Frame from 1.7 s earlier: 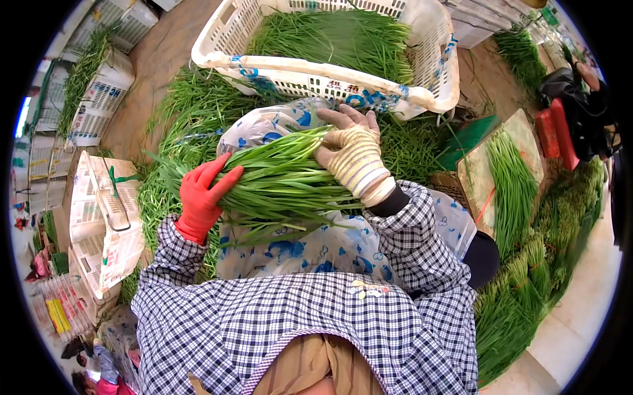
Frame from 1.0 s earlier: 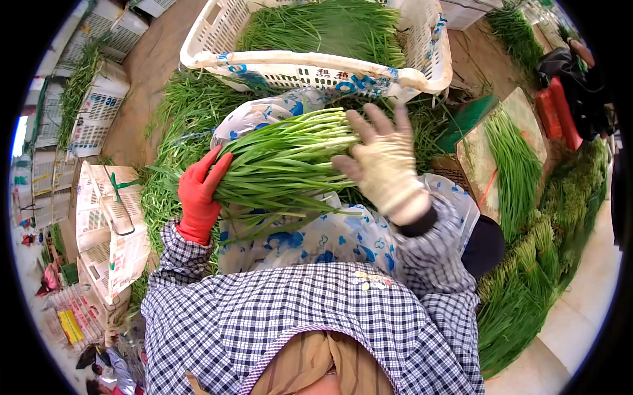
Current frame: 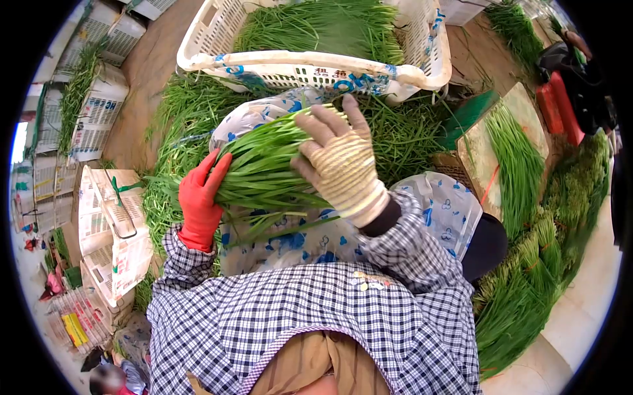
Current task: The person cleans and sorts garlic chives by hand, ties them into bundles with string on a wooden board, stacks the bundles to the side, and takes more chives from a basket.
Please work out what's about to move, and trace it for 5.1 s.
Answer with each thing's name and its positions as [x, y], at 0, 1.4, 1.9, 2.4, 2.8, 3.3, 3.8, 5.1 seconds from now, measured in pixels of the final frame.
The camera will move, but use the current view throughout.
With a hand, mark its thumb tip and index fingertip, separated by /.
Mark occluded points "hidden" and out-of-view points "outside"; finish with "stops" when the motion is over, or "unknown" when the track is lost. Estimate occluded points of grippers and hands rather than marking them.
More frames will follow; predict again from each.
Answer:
bunch of garlic chives: [272, 163] [317, 174] [315, 169] [284, 170] [305, 177] [306, 175] [314, 178] [316, 193]
left hand: [221, 185]/[227, 154] [289, 264]/[299, 224] [285, 251]/[295, 215] [250, 263]/[263, 232] [272, 267]/[280, 227] [265, 265]/[276, 228] [264, 269]/[283, 234] [259, 272]/[284, 242]
right hand: [312, 149]/[310, 123] [345, 158]/[358, 115] [386, 104]/[374, 85] [493, 124]/[495, 109] [347, 148]/[356, 101] [442, 109]/[442, 103] [382, 107]/[378, 97] [398, 135]/[396, 129]

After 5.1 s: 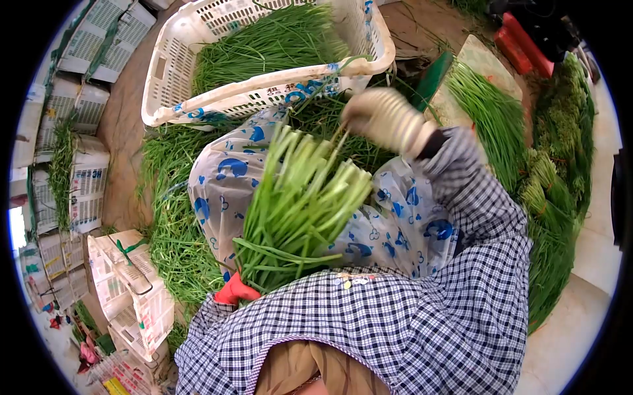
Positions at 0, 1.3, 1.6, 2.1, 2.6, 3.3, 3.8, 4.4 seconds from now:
bunch of garlic chives: [294, 207] [259, 190] [267, 192] [288, 196] [257, 184] [271, 195] [257, 206] [281, 198]
left hand: [260, 294]/[278, 261] [253, 276]/[267, 243] [254, 271]/[267, 240] [267, 289]/[276, 247] [252, 277]/[266, 241] [260, 280]/[272, 247] [226, 193]/[187, 133] [292, 135]/[286, 103]
right hand: [353, 128]/[350, 124] [415, 134]/[405, 126] [319, 217]/[306, 175] [304, 100]/[296, 93] [413, 180]/[412, 134] [317, 152]/[287, 133] [272, 150]/[260, 135] [304, 120]/[300, 114]

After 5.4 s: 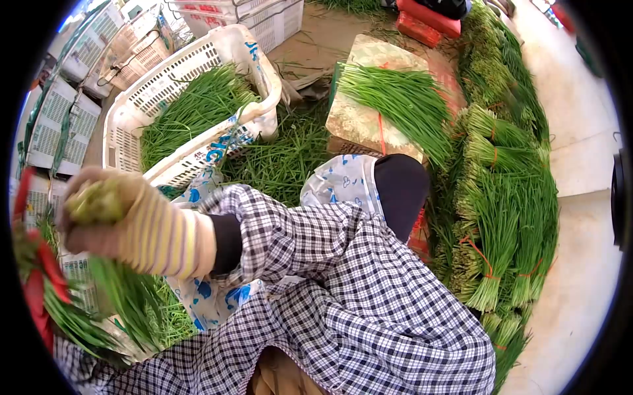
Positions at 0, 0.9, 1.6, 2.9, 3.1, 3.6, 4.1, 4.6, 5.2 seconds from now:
bunch of garlic chives: [119, 276] [221, 210] [513, 81] [444, 61] [397, 76] hidden hidden hidden hidden
left hand: [36, 249]/[39, 185] [242, 222]/[232, 194] [345, 73]/[359, 60] [327, 148]/[329, 141] [276, 210]/[278, 189] [114, 180]/[107, 171] [116, 184]/[112, 177] stops
right hand: [78, 248]/[65, 215] [230, 196]/[238, 154] [579, 76]/[576, 64] [393, 63]/[392, 43] [359, 84]/[363, 61] [261, 86]/[243, 55] [158, 163]/[146, 137] [169, 168]/[159, 142] [157, 149]/[155, 135]

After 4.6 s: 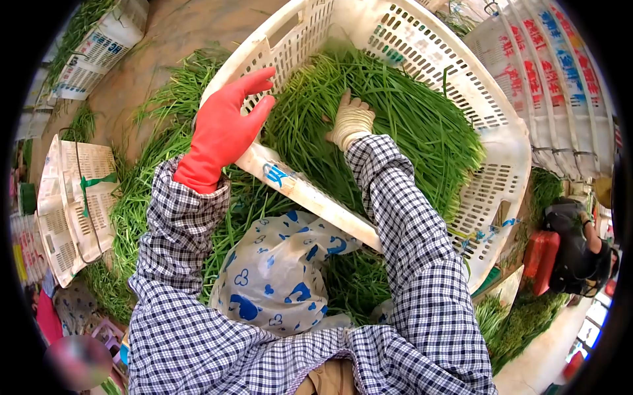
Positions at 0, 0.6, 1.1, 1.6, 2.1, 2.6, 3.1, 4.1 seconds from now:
bunch of garlic chives: [351, 123] [345, 118] [529, 215] outside [388, 368] [371, 314] [388, 354] [364, 348]
left hand: [268, 100]/[270, 73] [269, 99]/[271, 72] [313, 158]/[294, 65] outside [384, 382]/[405, 354] [377, 337]/[383, 311] [356, 386]/[368, 372] [325, 377]/[335, 355]
right hand: [328, 137]/[352, 93] [351, 114]/[361, 85] [506, 253]/[525, 186] outside [395, 373]/[406, 346] [375, 297]/[386, 275] [455, 378]/[447, 352] [503, 376]/[509, 371]

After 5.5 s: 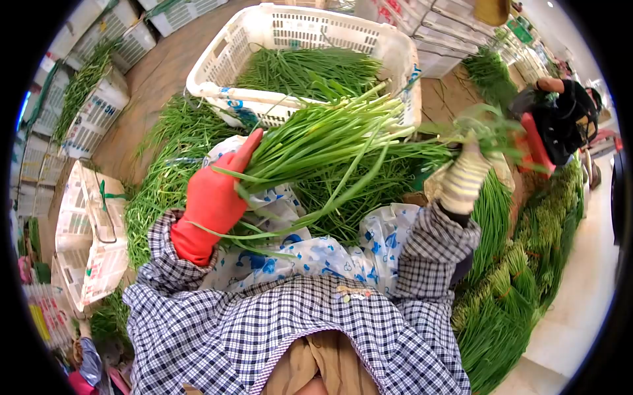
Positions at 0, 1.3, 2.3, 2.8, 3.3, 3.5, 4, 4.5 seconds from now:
bunch of garlic chives: [312, 143] [264, 196] [272, 195] [274, 191] [274, 189] [278, 189] [277, 182] [275, 178]
left hand: [246, 182]/[262, 132] [226, 200]/[243, 173] [223, 202]/[234, 175] [226, 200]/[231, 170] [223, 198]/[232, 169] [226, 196]/[236, 168] [225, 196]/[232, 164] [221, 195]/[227, 162]
right hand: [460, 125]/[450, 121] [309, 177]/[318, 147] [366, 177]/[360, 163] [392, 199]/[383, 181] [398, 194]/[397, 189] [366, 204]/[351, 190] [388, 201]/[385, 179] [387, 203]/[388, 191]

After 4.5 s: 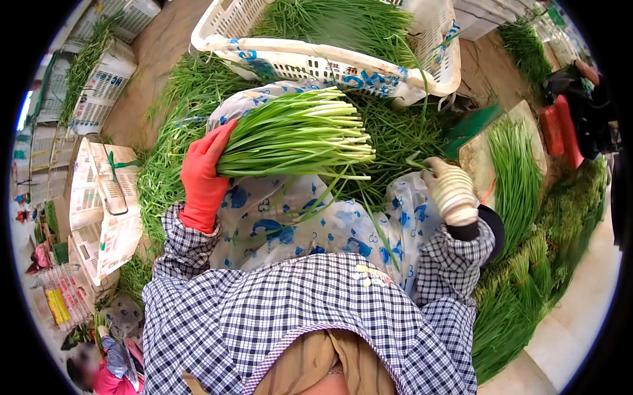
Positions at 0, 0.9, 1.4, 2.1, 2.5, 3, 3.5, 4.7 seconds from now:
bunch of garlic chives: [292, 136] [295, 133] [287, 133] [291, 132] [290, 131] [283, 136] [298, 131] [318, 162]
left hand: [230, 158]/[234, 121] [231, 156]/[236, 119] [233, 155]/[236, 119] [231, 156]/[237, 118] [230, 155]/[239, 117] [229, 155]/[242, 115] [237, 174]/[243, 134] [286, 238]/[297, 208]
right hand: [420, 171]/[422, 157] [404, 159]/[412, 150] [324, 153]/[333, 151] [357, 147]/[365, 137] [347, 142]/[349, 139] [342, 132]/[341, 121] [465, 122]/[473, 116] [380, 137]/[373, 131]

